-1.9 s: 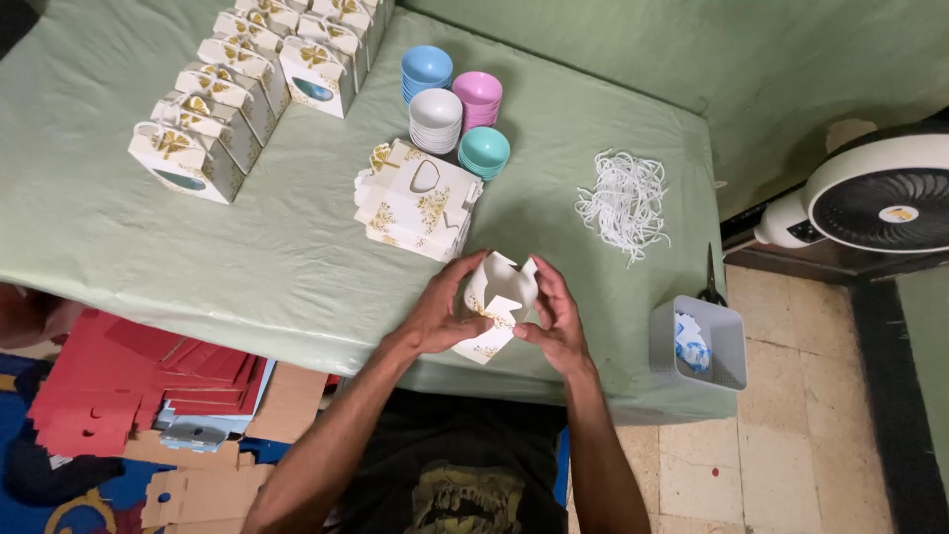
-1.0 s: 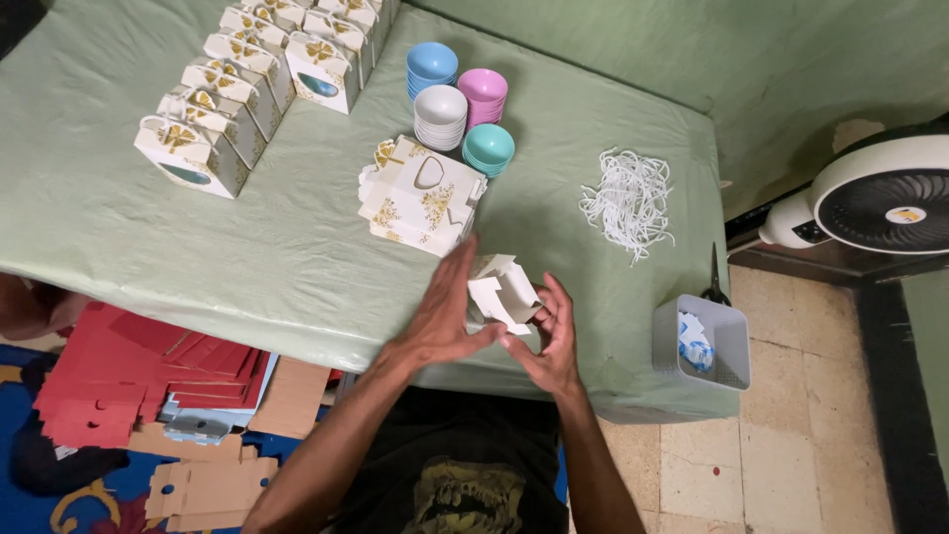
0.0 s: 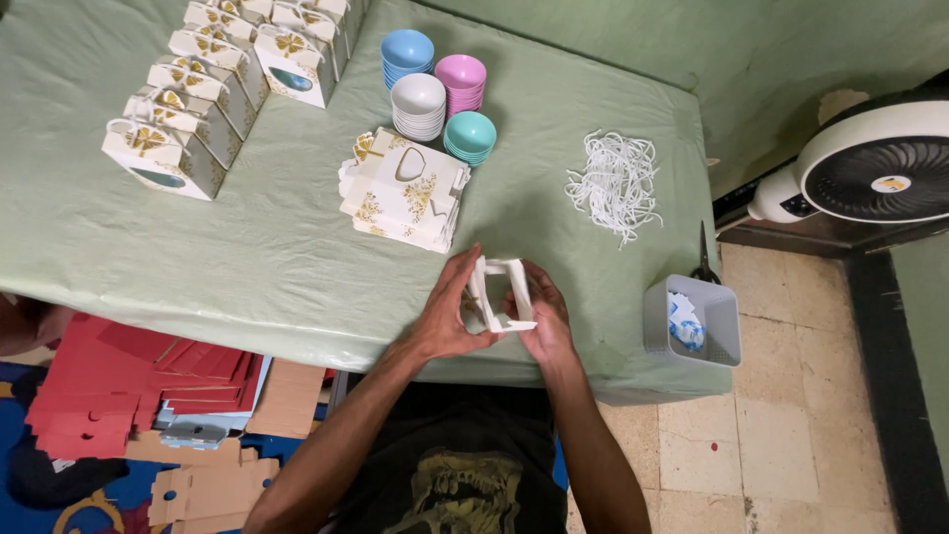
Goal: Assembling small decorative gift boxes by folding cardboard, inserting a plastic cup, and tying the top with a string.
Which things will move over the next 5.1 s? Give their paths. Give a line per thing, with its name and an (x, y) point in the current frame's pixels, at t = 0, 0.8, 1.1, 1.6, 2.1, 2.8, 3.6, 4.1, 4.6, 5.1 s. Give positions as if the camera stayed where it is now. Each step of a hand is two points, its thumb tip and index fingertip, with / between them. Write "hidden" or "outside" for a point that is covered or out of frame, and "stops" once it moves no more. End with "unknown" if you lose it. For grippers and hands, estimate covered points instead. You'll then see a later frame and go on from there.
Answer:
white and gold cardboard gift box: (500, 295) (513, 301) (507, 297) (515, 293) stops
left hand: (496, 337)/(480, 244) (494, 274)/(489, 262) (484, 267)/(490, 253) (484, 276)/(497, 261) (532, 328)/(503, 246) (525, 317)/(492, 236) (527, 315)/(503, 242) (527, 315)/(505, 243) (526, 316)/(510, 253) (526, 319)/(525, 268)
right hand: (524, 286)/(523, 267) (533, 287)/(535, 269) (530, 281)/(529, 259) (508, 343)/(567, 268) (505, 323)/(536, 290) (531, 272)/(539, 232) (527, 259)/(517, 249) (523, 268)/(520, 253) (531, 252)/(527, 248) (537, 244)/(529, 236)

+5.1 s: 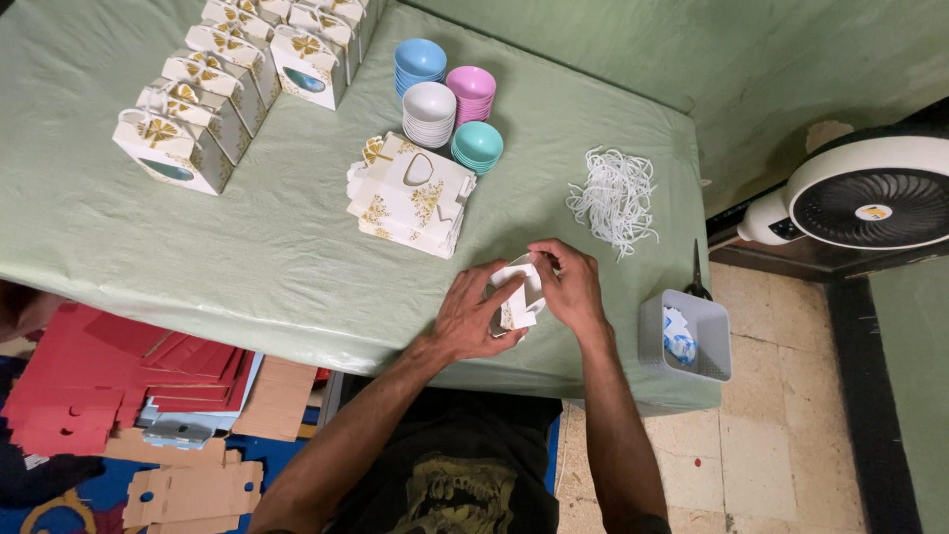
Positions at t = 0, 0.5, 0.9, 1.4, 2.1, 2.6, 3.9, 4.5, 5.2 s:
left hand: (522, 328)/(524, 278) (523, 322)/(522, 277) (520, 324)/(532, 291) (519, 322)/(520, 287) (521, 318)/(507, 268) (520, 321)/(508, 256) (526, 320)/(517, 285) (528, 322)/(522, 286) (526, 321)/(522, 279)
right hand: (537, 255)/(529, 247) (527, 262)/(522, 261) (529, 271)/(524, 262) (524, 275)/(518, 272) (526, 275)/(517, 271) (530, 271)/(527, 247) (544, 321)/(546, 315) (526, 296)/(525, 288) (527, 294)/(518, 282)

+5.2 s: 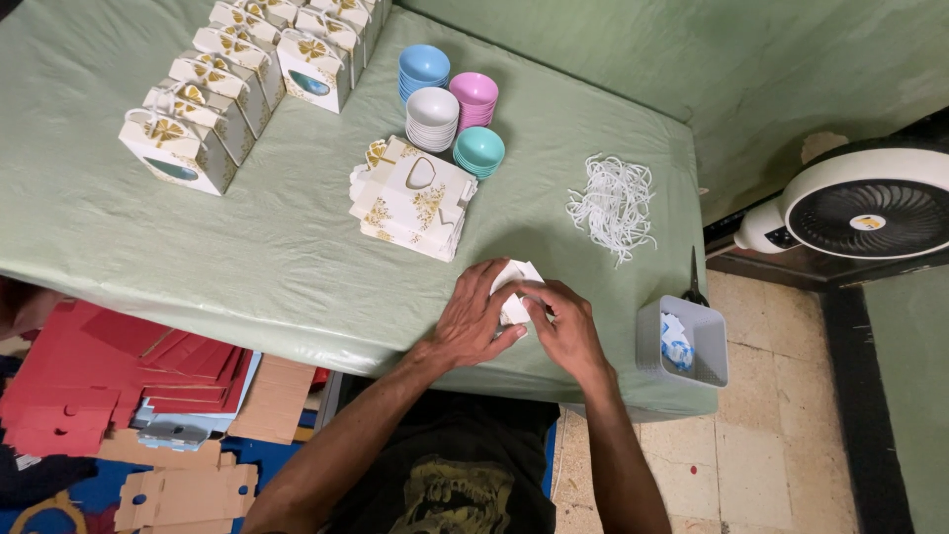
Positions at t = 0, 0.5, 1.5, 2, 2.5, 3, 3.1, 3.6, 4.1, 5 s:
left hand: (525, 325)/(522, 283) (525, 324)/(515, 263) (523, 324)/(512, 290) (522, 323)/(511, 290) (525, 322)/(512, 283) (523, 322)/(507, 278) (523, 322)/(506, 278) (522, 324)/(504, 273) (519, 325)/(505, 282) (513, 321)/(530, 284)
right hand: (527, 298)/(518, 286) (527, 299)/(530, 273) (530, 298)/(527, 278) (531, 292)/(527, 274) (524, 285)/(521, 271) (512, 290)/(515, 261) (516, 290)/(516, 262) (521, 313)/(507, 267) (520, 303)/(515, 261) (526, 286)/(520, 260)

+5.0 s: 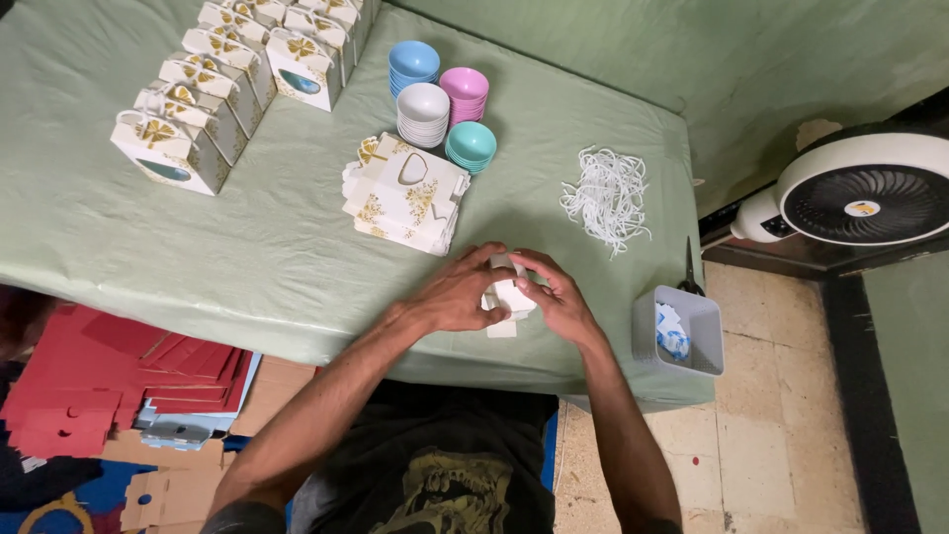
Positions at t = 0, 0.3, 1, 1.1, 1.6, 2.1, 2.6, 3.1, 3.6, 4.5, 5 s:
right hand: (520, 280)/(513, 254) (526, 275)/(519, 248) (524, 267)/(517, 251) (521, 267)/(517, 251) (523, 266)/(525, 250) (521, 271)/(530, 257) (524, 274)/(520, 259) (516, 295)/(518, 264) (521, 295)/(525, 273) (519, 294)/(517, 287) (521, 299)/(520, 293)

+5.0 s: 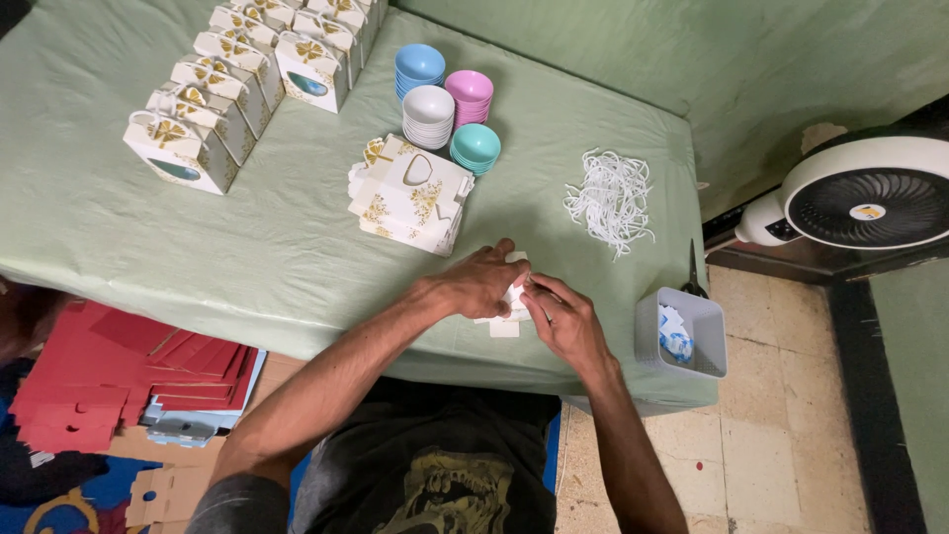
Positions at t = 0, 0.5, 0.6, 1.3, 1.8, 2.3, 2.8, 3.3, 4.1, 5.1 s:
right hand: (524, 298)/(523, 292) (522, 297)/(525, 283) (520, 297)/(521, 280) (525, 295)/(529, 280) (522, 288)/(523, 281) (521, 298)/(523, 288) (525, 292)/(531, 285) (521, 291)/(530, 287) (523, 284)/(534, 273) (524, 291)/(529, 279)

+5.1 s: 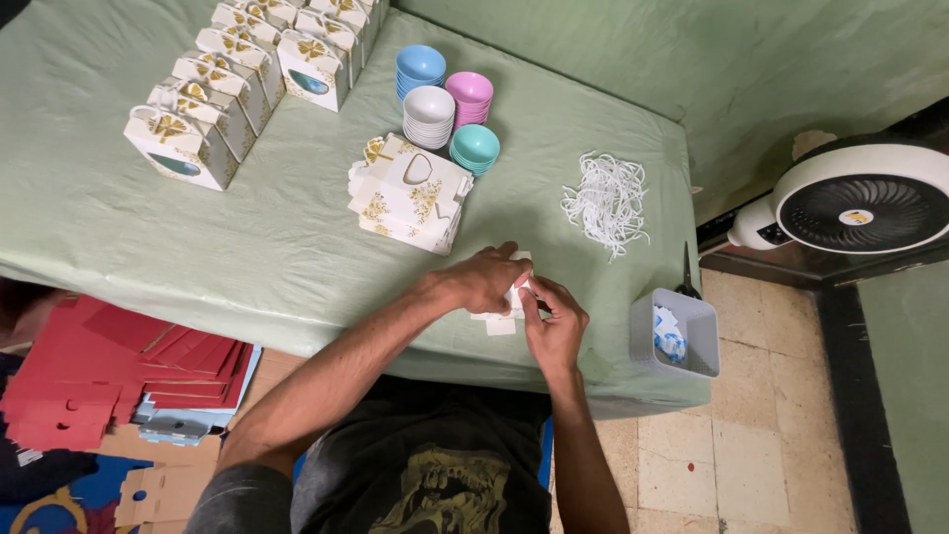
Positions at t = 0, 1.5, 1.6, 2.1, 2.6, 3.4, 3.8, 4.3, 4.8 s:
right hand: (524, 289)/(529, 277) (525, 291)/(529, 282) (526, 293)/(527, 284) (526, 296)/(528, 281) (536, 294)/(535, 293) (530, 292)/(532, 288) (529, 295)/(530, 287) (535, 287)/(539, 271) (537, 279)/(543, 264)

